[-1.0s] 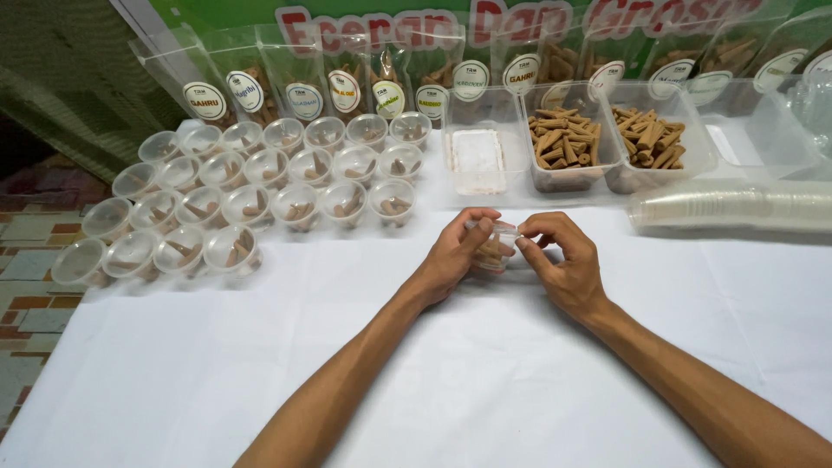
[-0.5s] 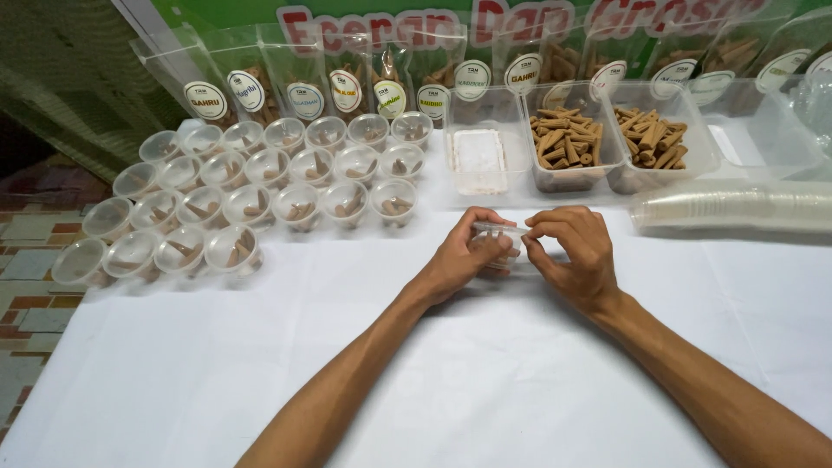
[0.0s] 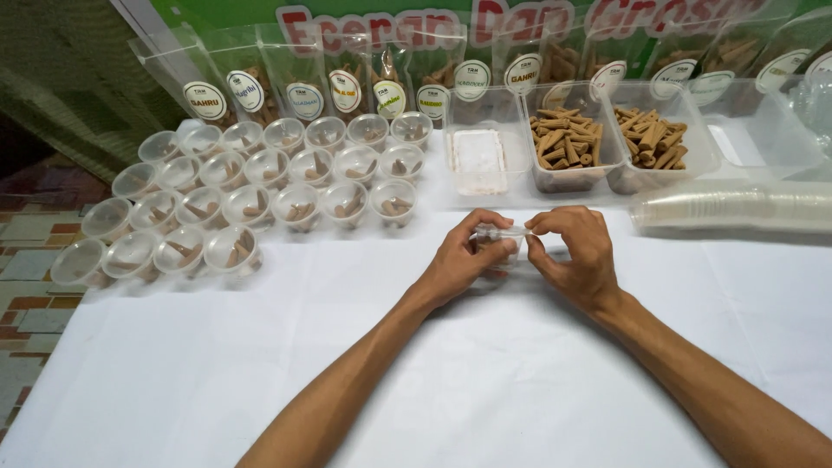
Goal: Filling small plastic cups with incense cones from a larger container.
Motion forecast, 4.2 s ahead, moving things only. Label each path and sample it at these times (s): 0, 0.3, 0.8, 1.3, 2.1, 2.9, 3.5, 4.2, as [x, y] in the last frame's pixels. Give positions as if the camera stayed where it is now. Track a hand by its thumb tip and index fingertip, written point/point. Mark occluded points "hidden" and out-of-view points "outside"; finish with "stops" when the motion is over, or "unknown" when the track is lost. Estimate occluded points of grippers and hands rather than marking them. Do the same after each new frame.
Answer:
left hand: [515, 246]/[509, 227] [513, 241]/[507, 223] [509, 233]/[505, 224] [498, 226]/[505, 220] [510, 237]/[514, 226] [512, 241]/[518, 230] [508, 236]/[512, 228] [500, 230]/[503, 222]

